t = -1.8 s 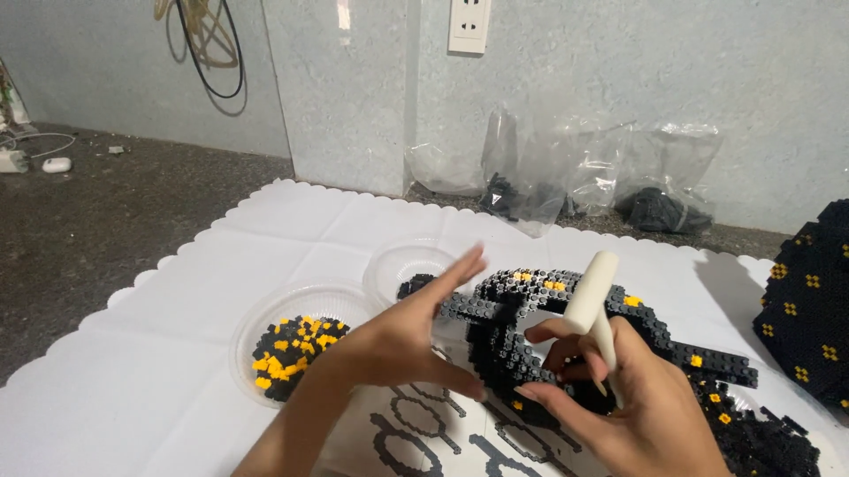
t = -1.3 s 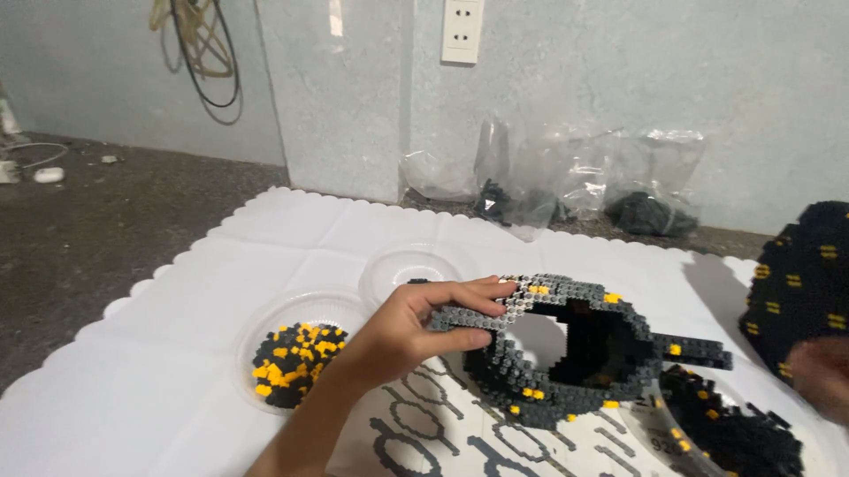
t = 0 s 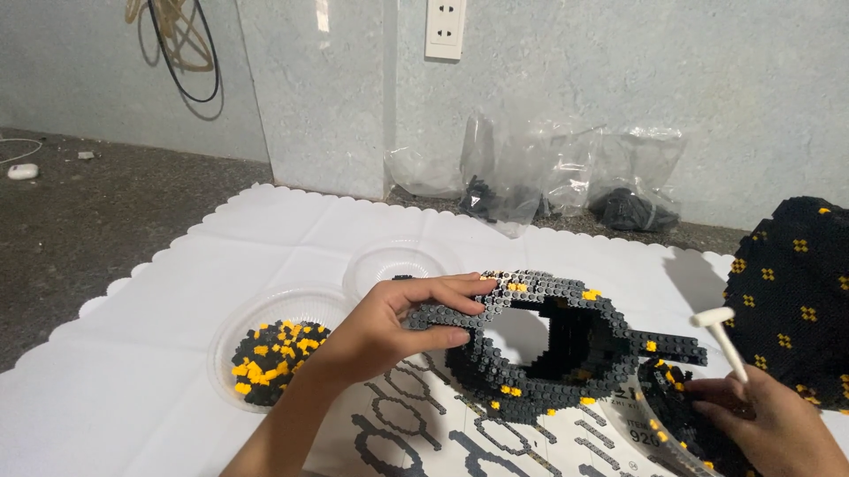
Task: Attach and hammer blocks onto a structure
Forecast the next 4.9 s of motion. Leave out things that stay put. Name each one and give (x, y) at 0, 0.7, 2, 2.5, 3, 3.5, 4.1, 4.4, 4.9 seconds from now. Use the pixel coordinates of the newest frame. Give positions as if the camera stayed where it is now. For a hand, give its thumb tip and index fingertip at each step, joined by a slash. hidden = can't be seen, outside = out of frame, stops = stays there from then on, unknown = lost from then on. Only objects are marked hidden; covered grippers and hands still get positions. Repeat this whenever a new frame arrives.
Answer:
small white mallet: (726, 342) (694, 343) (745, 332) (809, 329) (704, 338) (763, 324) (624, 267) (629, 278) (577, 298)
small black block: hidden hidden hidden hidden hidden hidden (517, 343) (514, 351) (497, 316)
left hand: (465, 338)/(480, 318) (466, 339)/(481, 318) (469, 340)/(484, 319) (471, 344)/(485, 322) (470, 344)/(485, 326) (473, 343)/(485, 327) (503, 364)/(523, 317) (507, 351)/(530, 335) (488, 316)/(502, 306)
right hand: (702, 411)/(689, 387) (692, 414)/(709, 409) (702, 396)/(743, 396) (738, 389)/(792, 396) (711, 403)/(724, 391) (722, 388)/(722, 378) (535, 337)/(609, 348) (531, 343)/(608, 358) (511, 386)/(579, 379)

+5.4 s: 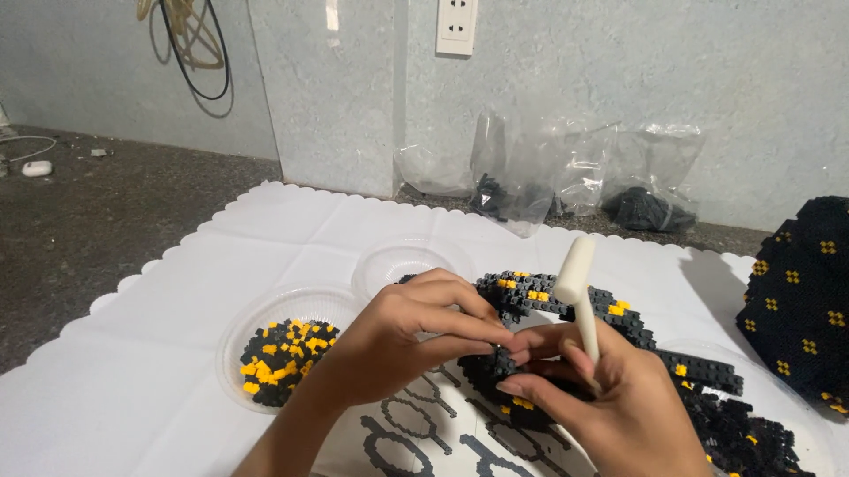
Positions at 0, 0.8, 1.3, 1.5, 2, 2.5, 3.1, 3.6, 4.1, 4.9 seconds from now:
small white mallet: (582, 305) (588, 308) (591, 309) (592, 310) (589, 310) (585, 310) (580, 311) (580, 313) (580, 318) (691, 300)
small black block: (499, 347) (500, 340) (506, 357) (506, 358) (505, 359) (502, 360) (500, 358) (501, 358) (507, 369) hidden
left hand: (489, 349)/(506, 343) (490, 343)/(511, 328) (500, 356)/(501, 352) (494, 358)/(496, 356) (491, 359)/(496, 359) (488, 355)/(490, 362) (486, 357)/(489, 363) (489, 357)/(486, 365) (501, 365)/(499, 363) (489, 340)/(489, 329)
right hand: (511, 385)/(515, 348) (513, 390)/(534, 377) (515, 389)/(584, 393) (514, 387)/(583, 395) (515, 388)/(568, 389) (511, 390)/(515, 357) (506, 389)/(522, 372) (506, 389)/(510, 356) (513, 391)/(551, 388) (579, 328)/(608, 330)

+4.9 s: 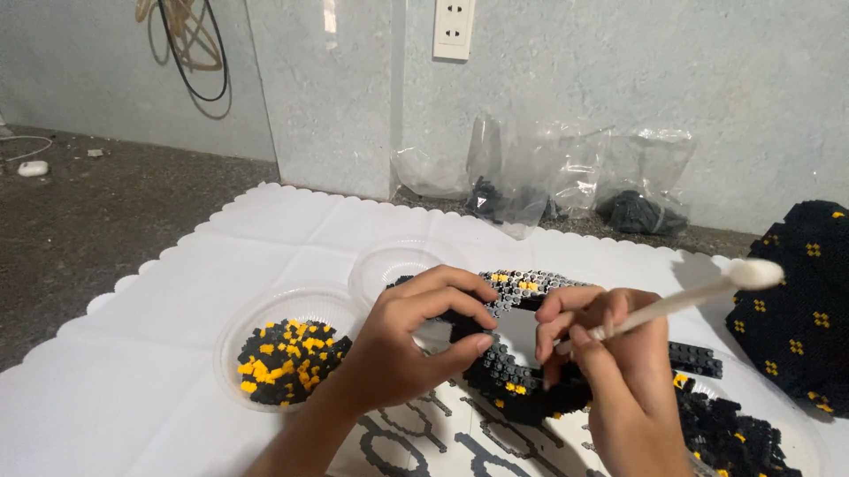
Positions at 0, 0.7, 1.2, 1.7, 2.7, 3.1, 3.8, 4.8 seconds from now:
small white mallet: (683, 299) (611, 228) (549, 256) (536, 262) (617, 301) (541, 341) (526, 343) (546, 337)
left hand: (488, 339)/(488, 327) (482, 331)/(488, 319) (483, 333)/(490, 323) (485, 336)/(493, 325) (493, 358)/(487, 326) (488, 360)/(487, 325) (491, 361)/(491, 328) (495, 358)/(496, 325)
right hand: (576, 327)/(604, 329) (594, 309)/(599, 292) (573, 322)/(550, 299) (566, 327)/(545, 295) (645, 343)/(623, 310) (605, 367)/(570, 328) (596, 373)/(562, 336) (602, 380)/(584, 336)

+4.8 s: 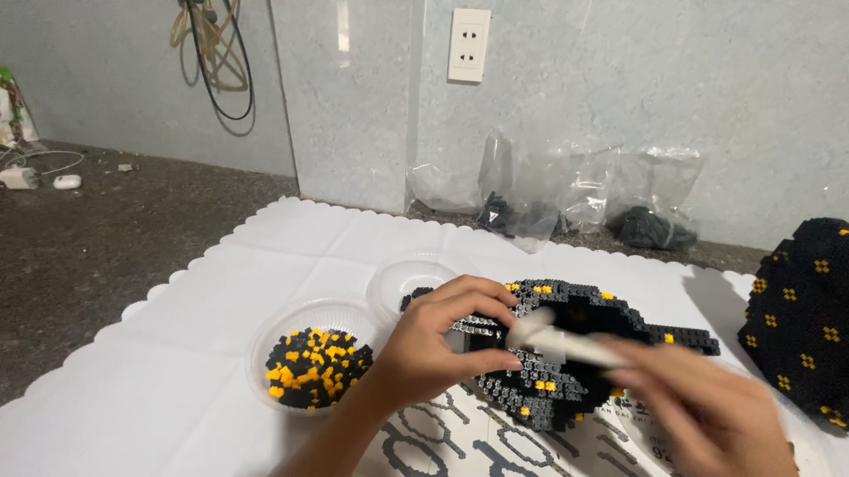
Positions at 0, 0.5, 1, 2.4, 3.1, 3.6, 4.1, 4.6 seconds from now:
small white mallet: (564, 343) (625, 319) (584, 361) (652, 419) hidden hidden (741, 398) (729, 363)
left hand: (516, 362)/(516, 331) (520, 359)/(520, 312) (522, 364)/(524, 315) (516, 360)/(518, 319) (518, 362)/(520, 320) (520, 365)/(519, 330) (506, 368)/(508, 343) (511, 367)/(512, 342)
right hand: (619, 385)/(601, 343) (672, 363)/(660, 338) (646, 399)/(621, 356) (692, 455)/(673, 414) unknown

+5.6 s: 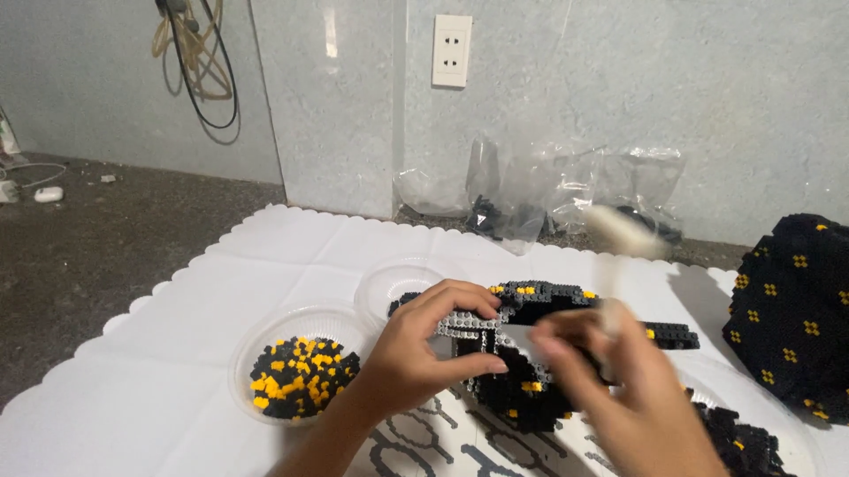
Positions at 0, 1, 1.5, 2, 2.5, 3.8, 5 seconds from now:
small white mallet: (617, 269) (585, 283) (784, 391) (816, 332) (813, 290) (784, 276) (781, 276)
left hand: (501, 363)/(491, 325) (497, 367)/(504, 330) (485, 343)/(496, 324) (487, 343)/(496, 324) (488, 353)/(498, 338) (491, 361)/(501, 332) (437, 347)/(451, 267)
right hand: (560, 341)/(548, 333) (518, 379)/(525, 341) (696, 365)/(674, 383) (793, 295)/(743, 324) (728, 294)/(712, 345) (706, 288)/(711, 342) (695, 288)/(697, 341)

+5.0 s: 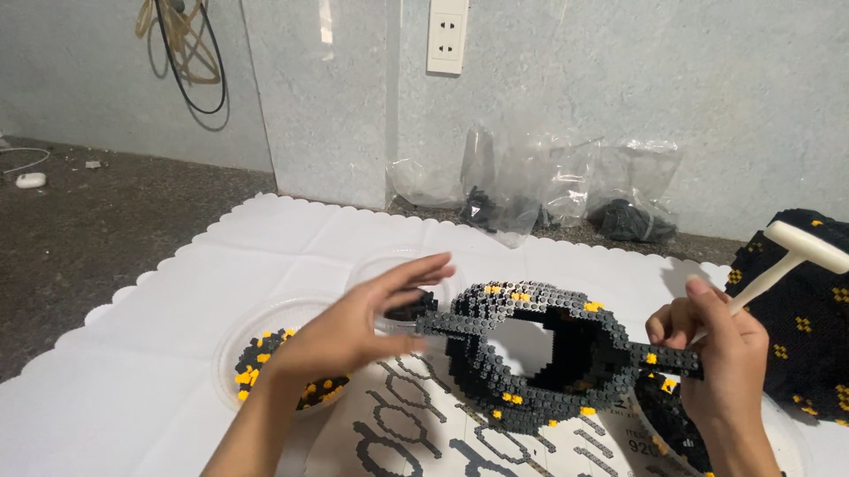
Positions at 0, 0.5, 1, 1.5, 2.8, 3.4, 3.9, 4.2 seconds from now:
small white mallet: (777, 270) (718, 310) (653, 332) (640, 334) (700, 324) (677, 332) (688, 334) (631, 335)
left hand: (429, 339)/(445, 259) (454, 335)/(471, 315) stops
right hand: (691, 282)/(692, 335) (709, 340)/(689, 341) (689, 368)/(676, 408) (664, 378)/(688, 413) (699, 406)/(709, 384) (692, 417)/(716, 395) (704, 419)/(697, 400) (675, 418)/(690, 406)

